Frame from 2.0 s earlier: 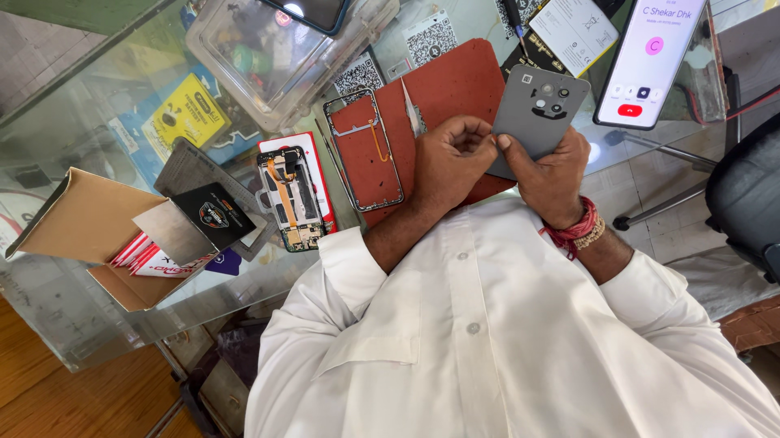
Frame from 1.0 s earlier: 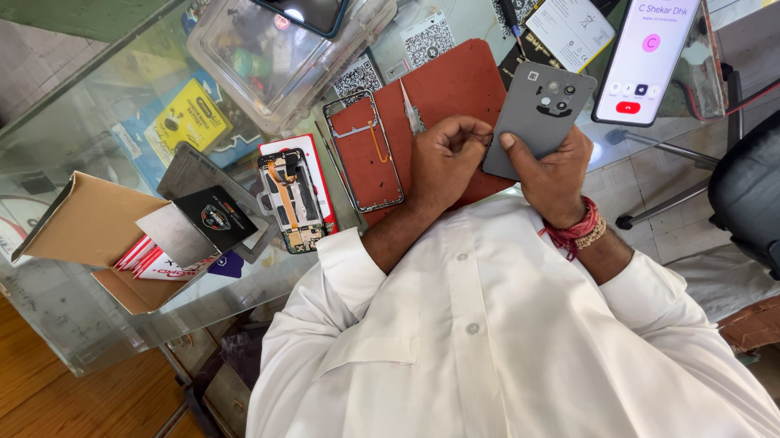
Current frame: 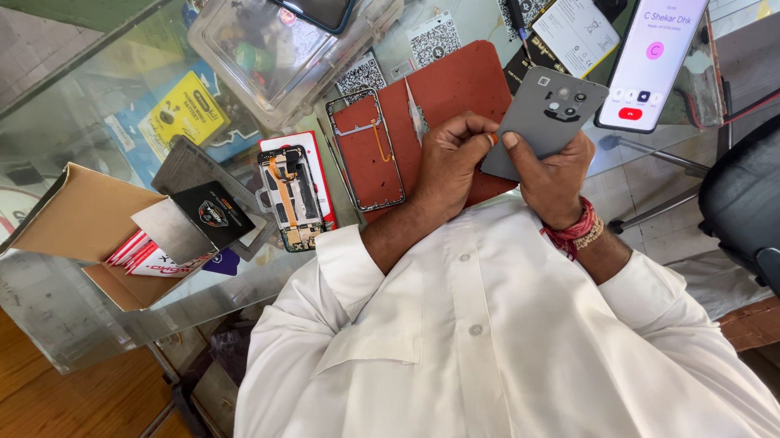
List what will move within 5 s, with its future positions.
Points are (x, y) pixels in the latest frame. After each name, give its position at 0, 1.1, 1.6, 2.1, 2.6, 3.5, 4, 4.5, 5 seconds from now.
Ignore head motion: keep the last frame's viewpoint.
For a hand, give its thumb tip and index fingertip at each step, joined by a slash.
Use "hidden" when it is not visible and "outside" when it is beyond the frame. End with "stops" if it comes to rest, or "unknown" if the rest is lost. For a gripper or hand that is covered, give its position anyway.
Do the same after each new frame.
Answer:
grey phone back cover: (544, 124) (545, 123) (543, 119) (539, 111) (531, 117) (527, 122) (531, 118) (541, 117) (541, 122)
left hand: (489, 140)/(499, 134) (492, 139)/(502, 134) (492, 137)/(498, 135) (482, 135)/(483, 129) (482, 140)/(480, 131) (479, 138)/(477, 128) (477, 137)/(473, 136) (468, 130)/(455, 149) (483, 141)/(490, 139)
right hand: (509, 133)/(518, 126) (512, 133)/(522, 129) (510, 133)/(518, 130) (504, 126)/(513, 123) (499, 136)/(506, 130) (495, 139)/(496, 137) (497, 137)/(501, 138) (506, 136)/(509, 134) (505, 140)/(509, 140)

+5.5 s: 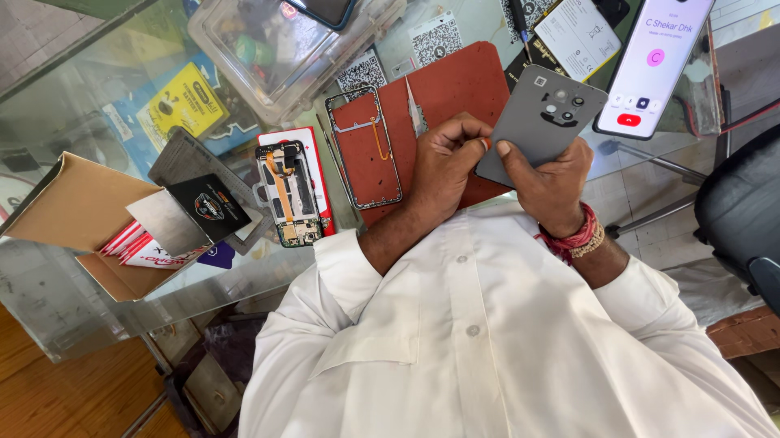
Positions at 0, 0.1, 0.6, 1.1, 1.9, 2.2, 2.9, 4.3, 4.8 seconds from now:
grey phone back cover: (541, 127) (542, 126) (543, 125) (548, 124) (543, 126) (543, 125) (542, 124) (506, 159) (525, 103)
left hand: (481, 145)/(493, 140) (482, 145)/(494, 140) (485, 144)/(491, 140) (483, 144)/(494, 139) (489, 150)/(488, 144) (485, 149)/(487, 141) (482, 147)/(486, 141) (445, 75)/(474, 50) (437, 87)/(445, 83)
right hand: (504, 143)/(510, 142) (504, 140)/(513, 140) (504, 140)/(511, 140) (510, 139)/(517, 135) (507, 142)/(510, 144) (508, 143)/(514, 144) (505, 144)/(514, 146) (495, 203)/(480, 194) (509, 133)/(504, 132)

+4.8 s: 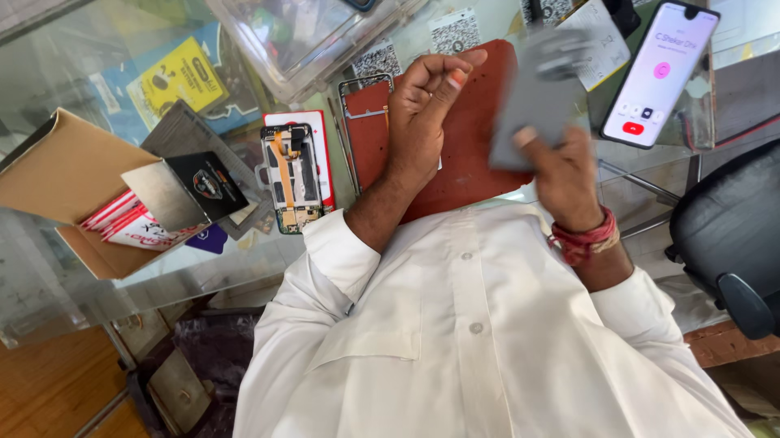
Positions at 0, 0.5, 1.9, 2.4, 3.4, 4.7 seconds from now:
grey phone back cover: (537, 102) (562, 103) (546, 109) (551, 107) stops
left hand: (453, 79)/(461, 76) (500, 139)/(505, 130) (484, 143)/(488, 139) (487, 139)/(492, 135) stops
right hand: (519, 131)/(514, 130) (525, 139)/(529, 142) (512, 140)/(518, 147) (513, 138)/(521, 143) stops

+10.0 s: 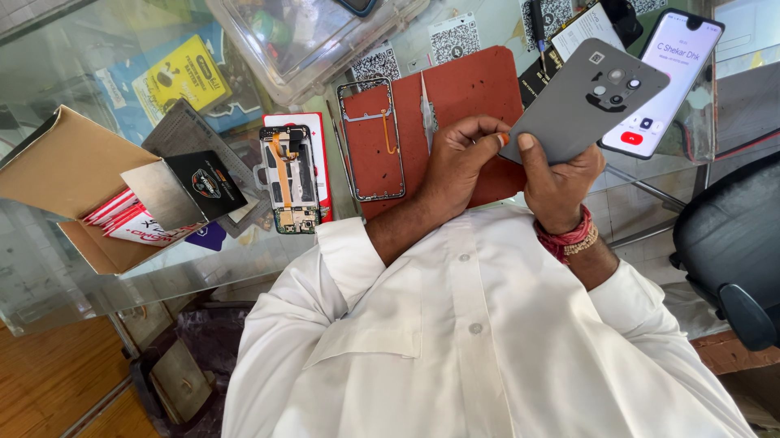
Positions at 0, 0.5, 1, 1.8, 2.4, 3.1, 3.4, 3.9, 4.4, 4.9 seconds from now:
grey phone back cover: (583, 105) (579, 108) (576, 108) (572, 110) (573, 103) (574, 101) (570, 110) (568, 111) (586, 104) (574, 110)
left hand: (498, 140)/(510, 134) (498, 144)/(510, 138) (498, 139)/(508, 139) (502, 143)/(507, 135) (498, 142)/(502, 133) (494, 144)/(496, 130) (498, 144)/(497, 137) (496, 142)/(494, 136) (490, 134)/(489, 138) (503, 139)/(500, 133)
right hand: (527, 134)/(536, 136) (525, 136)/(540, 138) (522, 137)/(535, 142) (523, 136)/(532, 139) (523, 134)/(532, 136) (513, 141)/(511, 142) (512, 143)/(512, 143) (511, 144)/(515, 144) (520, 136)/(519, 142) (515, 142)/(518, 143)

